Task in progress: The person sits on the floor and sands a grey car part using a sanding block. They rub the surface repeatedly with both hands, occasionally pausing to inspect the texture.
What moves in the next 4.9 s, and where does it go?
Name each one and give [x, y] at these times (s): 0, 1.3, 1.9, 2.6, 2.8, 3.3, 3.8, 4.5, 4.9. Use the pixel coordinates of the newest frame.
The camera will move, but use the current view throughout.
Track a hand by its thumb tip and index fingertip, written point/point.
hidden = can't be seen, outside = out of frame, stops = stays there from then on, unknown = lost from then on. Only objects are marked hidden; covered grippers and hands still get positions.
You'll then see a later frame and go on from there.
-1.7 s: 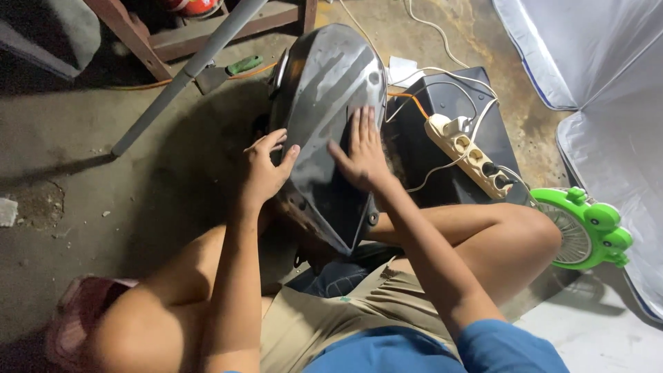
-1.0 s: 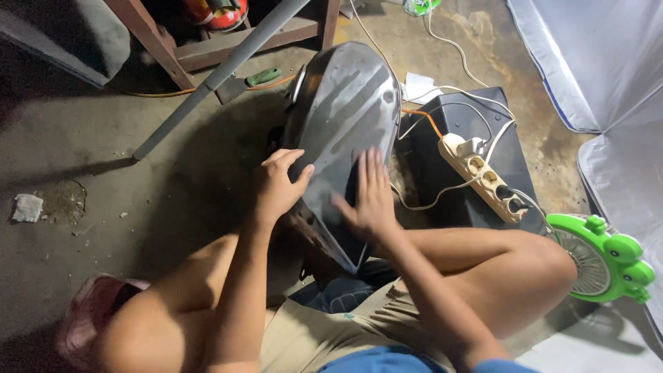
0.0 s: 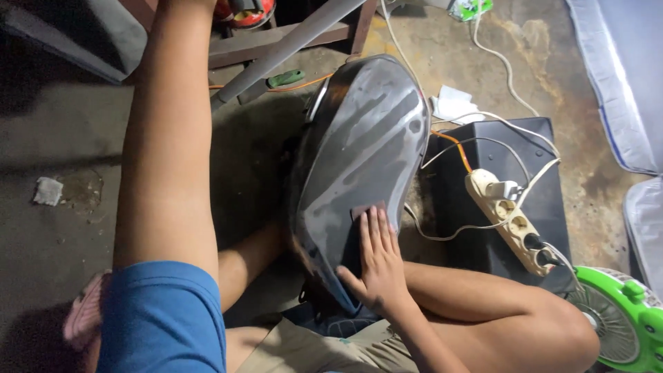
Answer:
dark sanding block: [368, 227] [406, 184] [405, 188] [367, 219] [385, 165] [385, 179] [379, 194] [386, 168] [380, 200]
right hand: [333, 269]/[365, 212] [363, 211]/[402, 169] [363, 213]/[403, 169] [335, 253]/[363, 202] [347, 189]/[382, 145] [350, 206]/[380, 160] [346, 223]/[374, 174] [343, 196]/[382, 146] [343, 230]/[375, 178]

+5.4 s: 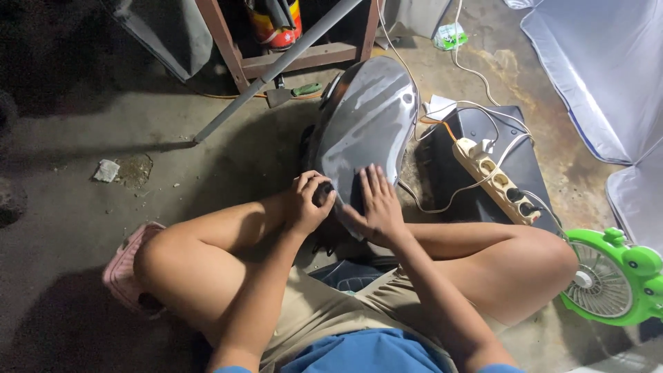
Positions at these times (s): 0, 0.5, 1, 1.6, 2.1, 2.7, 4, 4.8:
dark sanding block: [368, 183] [365, 192] [368, 188] [373, 186] [375, 173] [371, 184] [373, 185] [376, 166]
right hand: [342, 209]/[364, 168] [339, 219]/[361, 176] [341, 217]/[363, 173] [345, 215]/[370, 171] [346, 196]/[372, 156] [345, 207]/[368, 166] [345, 213]/[366, 170] [350, 186]/[371, 150]

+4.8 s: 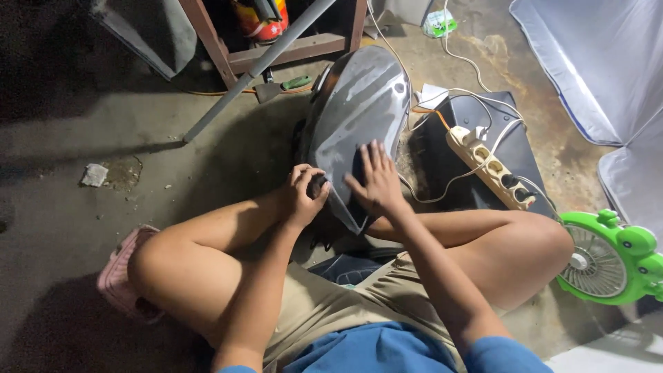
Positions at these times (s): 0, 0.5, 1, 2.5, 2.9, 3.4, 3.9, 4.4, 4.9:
dark sanding block: [370, 161] [368, 182] [372, 164] [385, 140] [378, 174] [380, 145] [376, 134] [371, 151] [371, 174]
right hand: [345, 181]/[365, 145] [342, 207]/[363, 166] [343, 185]/[367, 147] [359, 152]/[381, 122] [351, 195]/[371, 156] [352, 159]/[372, 128] [347, 149]/[366, 119] [345, 168]/[361, 135] [350, 197]/[361, 159]

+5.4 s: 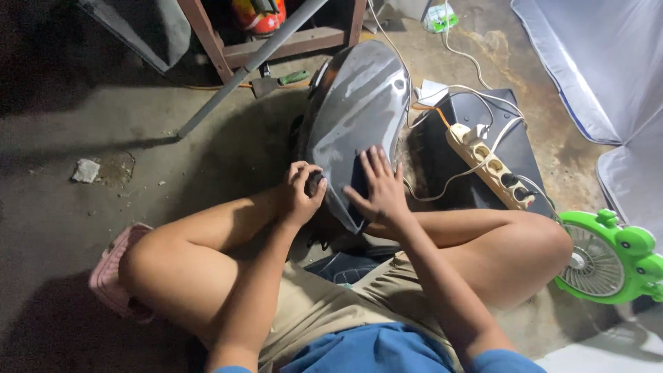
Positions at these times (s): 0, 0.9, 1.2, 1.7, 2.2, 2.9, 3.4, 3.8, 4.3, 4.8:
dark sanding block: [370, 166] [372, 147] [379, 143] [384, 121] [378, 127] [379, 106] [375, 138] [362, 174] [360, 162] [364, 146]
right hand: [344, 188]/[362, 150] [348, 162]/[366, 129] [352, 156]/[371, 125] [360, 131]/[377, 107] [355, 138]/[368, 112] [360, 115]/[370, 95] [358, 149]/[367, 122] [342, 191]/[351, 158] [339, 177]/[349, 146] [343, 157]/[356, 128]

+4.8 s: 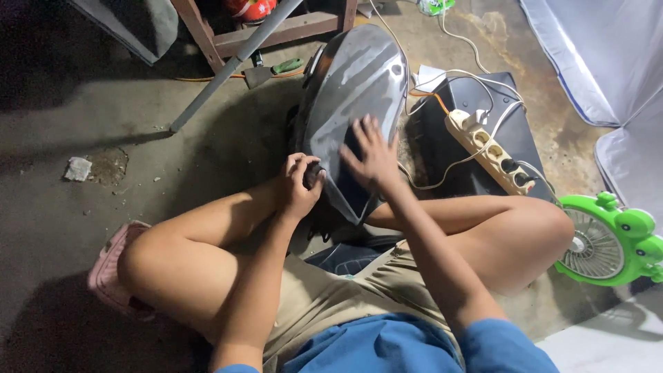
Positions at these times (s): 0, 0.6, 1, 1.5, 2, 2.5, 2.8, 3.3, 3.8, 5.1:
dark sanding block: [363, 138] [363, 139] [361, 122] [363, 144] [354, 162] [351, 171] [386, 118] [358, 148] [356, 150] [385, 120]
right hand: [342, 150]/[354, 120] [336, 155]/[354, 121] [335, 140]/[352, 108] [340, 162]/[354, 127] [333, 184]/[346, 145] [333, 193]/[340, 155] [360, 136]/[368, 109] [350, 166]/[349, 134] [348, 167]/[345, 136] [358, 132]/[377, 105]

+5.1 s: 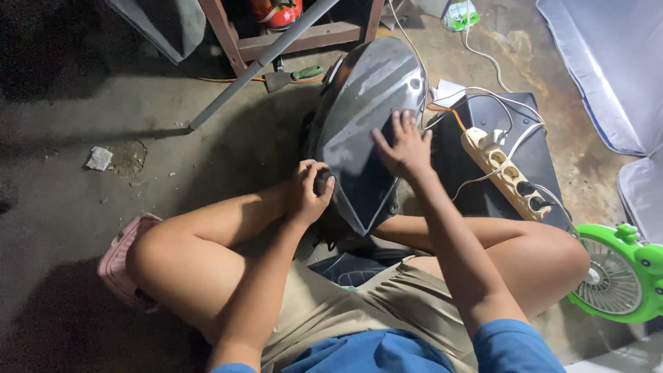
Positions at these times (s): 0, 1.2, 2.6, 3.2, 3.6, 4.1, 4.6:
dark sanding block: [398, 128] [362, 152] [351, 154] [386, 124] [372, 133] [357, 151] [386, 124]
right hand: [370, 139]/[391, 114] [347, 162]/[362, 128] [339, 162]/[346, 133] [365, 131]/[376, 109] [354, 146]/[364, 121] [345, 166]/[350, 135] [368, 135]/[371, 117]

